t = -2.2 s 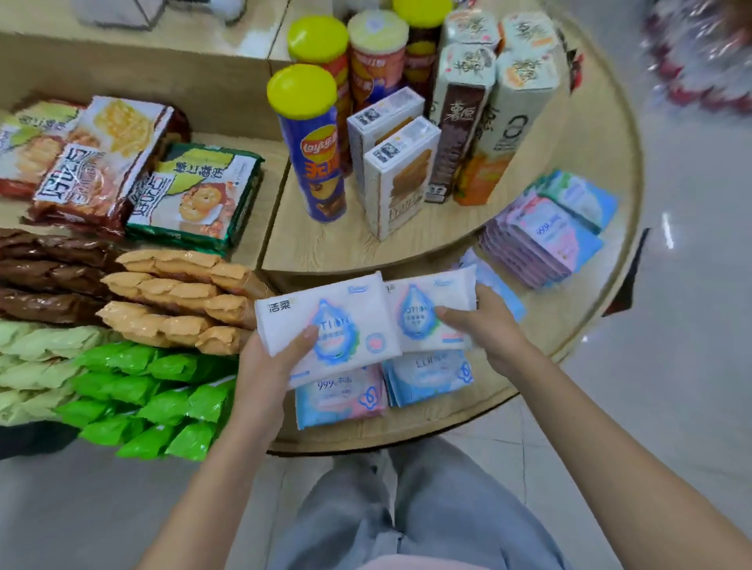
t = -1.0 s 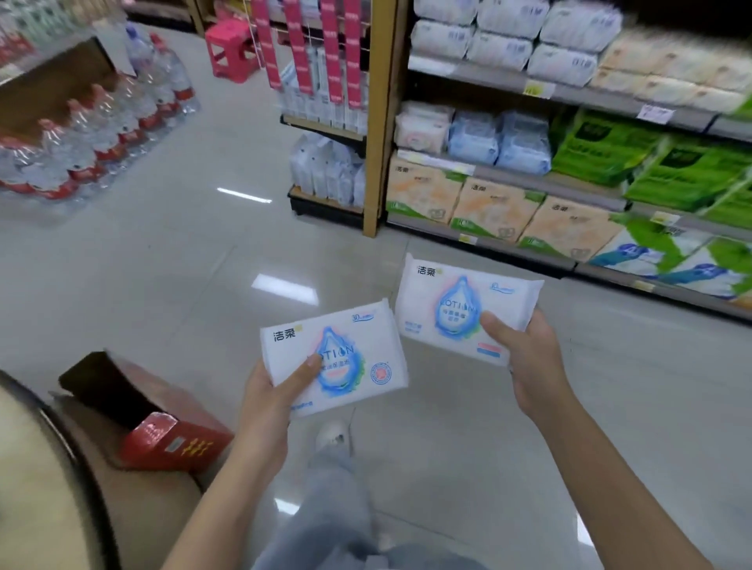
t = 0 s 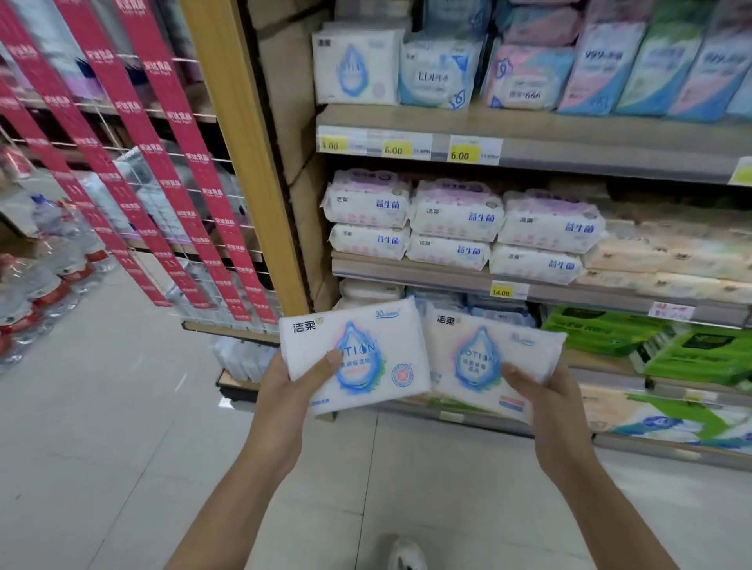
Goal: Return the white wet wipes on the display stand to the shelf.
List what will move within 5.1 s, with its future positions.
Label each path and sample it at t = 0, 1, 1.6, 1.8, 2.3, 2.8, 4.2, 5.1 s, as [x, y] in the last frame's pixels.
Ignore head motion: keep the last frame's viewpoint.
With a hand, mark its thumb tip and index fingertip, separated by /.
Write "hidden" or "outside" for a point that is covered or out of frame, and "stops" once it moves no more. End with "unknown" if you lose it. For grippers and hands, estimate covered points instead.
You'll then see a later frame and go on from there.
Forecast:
white wet wipes pack with round pink mark: [356, 355] [318, 231] [339, 155] [361, 92] [367, 82] [357, 74] hidden hidden
white wet wipes pack with blue droplet: [488, 362] [355, 66] [340, 36] [340, 36] hidden hidden hidden hidden
left hand: [339, 355]/[334, 332] [302, 226]/[302, 215] [322, 153]/[322, 140] [347, 87]/[342, 75] [354, 83]/[327, 64] [333, 97]/[333, 78] outside unknown
right hand: [499, 360]/[507, 339] [368, 67]/[395, 68] [388, 72]/[384, 96] [384, 85]/[391, 73] [383, 76]/[406, 77] [385, 88]/[402, 75] outside unknown

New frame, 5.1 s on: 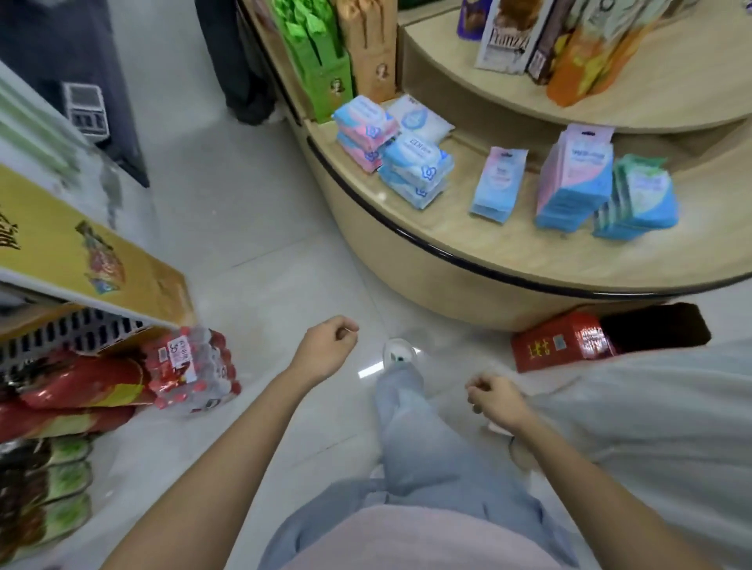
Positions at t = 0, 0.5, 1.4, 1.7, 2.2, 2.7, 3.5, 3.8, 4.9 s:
white wet wipes pack with blue droplet: [417, 119] [417, 119] [416, 124] [423, 118] [421, 66] [425, 77] [537, 458] outside hidden
white wet wipes pack with blue droplet: hidden hidden hidden hidden [462, 100] [468, 160] outside outside hidden
left hand: [353, 330]/[358, 328] [349, 157]/[354, 153] [413, 127]/[393, 122] [414, 116]/[411, 120] [411, 61]/[416, 58] [420, 77]/[430, 79] [543, 456]/[550, 461] outside unknown
right hand: [472, 386]/[467, 390] [453, 168]/[448, 173] [424, 134]/[426, 135] [426, 120]/[428, 129] [454, 82]/[461, 100] [467, 147]/[483, 172] outside outside unknown

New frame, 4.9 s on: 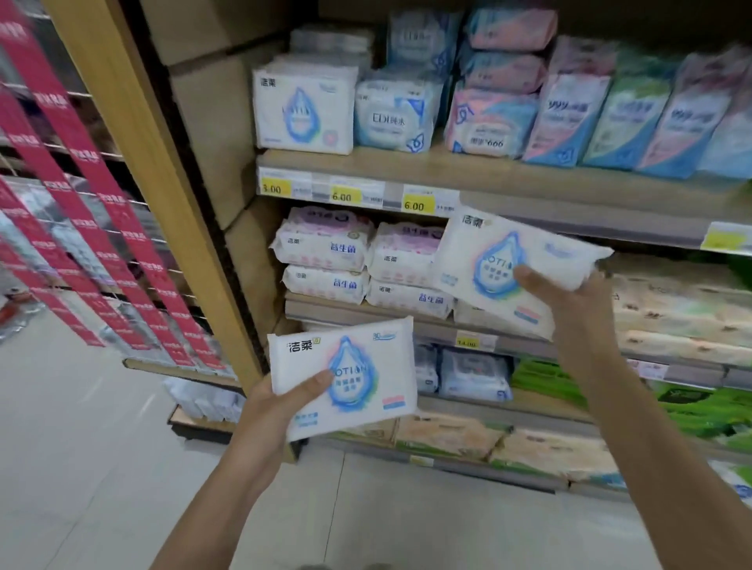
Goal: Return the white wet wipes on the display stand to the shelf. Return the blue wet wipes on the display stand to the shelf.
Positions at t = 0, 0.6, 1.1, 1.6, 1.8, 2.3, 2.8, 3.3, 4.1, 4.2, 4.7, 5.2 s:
white wet wipes pack with blue droplet: [343, 376] [282, 266] [279, 232] [309, 105] [310, 111] [300, 123] stops
white wet wipes pack with blue droplet: [512, 270] [320, 104] [306, 113] hidden hidden hidden hidden hidden hidden hidden hidden hidden
left hand: [337, 394]/[334, 360] [280, 268]/[277, 263] [270, 223]/[275, 225] [292, 105]/[271, 92] [298, 112]/[242, 60] [270, 131]/[262, 108] [272, 250]/[277, 245] outside unknown
right hand: [514, 271]/[522, 247] [318, 99]/[335, 87] [326, 100]/[357, 69] [348, 110]/[365, 71] [343, 115]/[362, 90] [328, 128]/[353, 106] [319, 226]/[312, 231] [349, 489]/[349, 496] outside outside unknown

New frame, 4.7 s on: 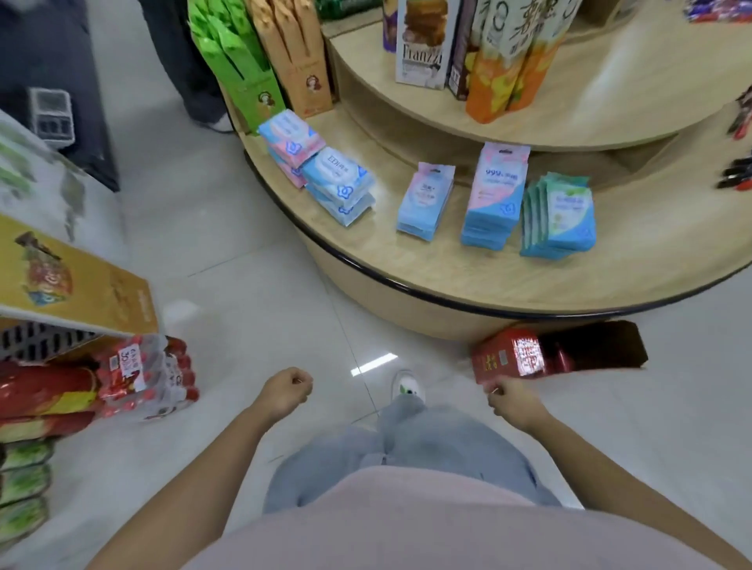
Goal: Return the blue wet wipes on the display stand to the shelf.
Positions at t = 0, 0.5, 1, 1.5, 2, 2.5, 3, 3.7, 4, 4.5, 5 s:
blue EDI wet wipes pack: [337, 174] [337, 174] [334, 172] [331, 156] [346, 172] [295, 522] outside hidden hidden hidden hidden
blue and pink wet wipes pack: [290, 136] [290, 136] [294, 134] [288, 134] [291, 120] [377, 395] outside hidden hidden hidden hidden
left hand: [306, 381]/[309, 381] [261, 205]/[264, 208] [302, 122]/[286, 121] [296, 128]/[278, 131] [296, 107]/[307, 121] [388, 405]/[417, 388] outside unknown
right hand: [491, 392]/[483, 391] [363, 197]/[385, 188] [334, 168]/[349, 185] [325, 153]/[333, 158] [343, 176]/[362, 180] [278, 537]/[315, 525] outside unknown

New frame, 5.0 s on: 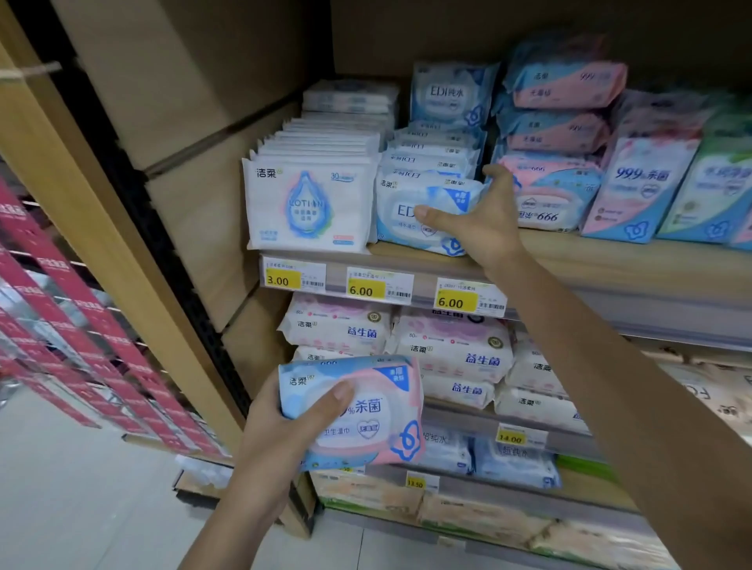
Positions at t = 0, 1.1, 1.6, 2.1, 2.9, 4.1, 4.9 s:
blue and pink wet wipes pack: [350, 411] [556, 217] [581, 222] stops
left hand: [367, 394]/[340, 365] [577, 204]/[510, 183] [535, 237]/[546, 235] outside unknown
right hand: [417, 204]/[476, 171] [584, 191]/[591, 210] [661, 208]/[647, 213] outside unknown

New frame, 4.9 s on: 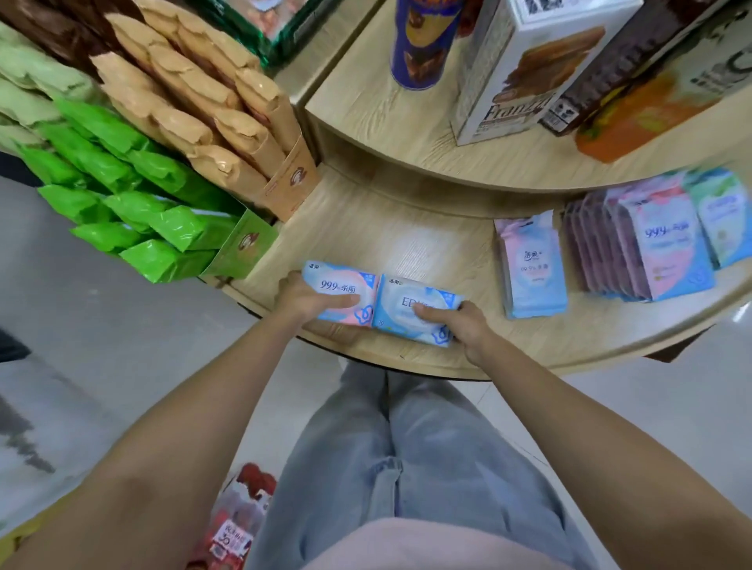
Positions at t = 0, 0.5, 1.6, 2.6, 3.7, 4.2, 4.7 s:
blue EDI wet wipes pack: [416, 310] [460, 313] outside outside hidden hidden hidden
blue and pink wet wipes pack: [340, 293] [343, 298] outside outside outside outside outside
left hand: [360, 301]/[324, 284] [369, 296]/[328, 284] outside outside outside outside outside
right hand: [413, 308]/[424, 307] [454, 317]/[461, 303] outside outside unknown

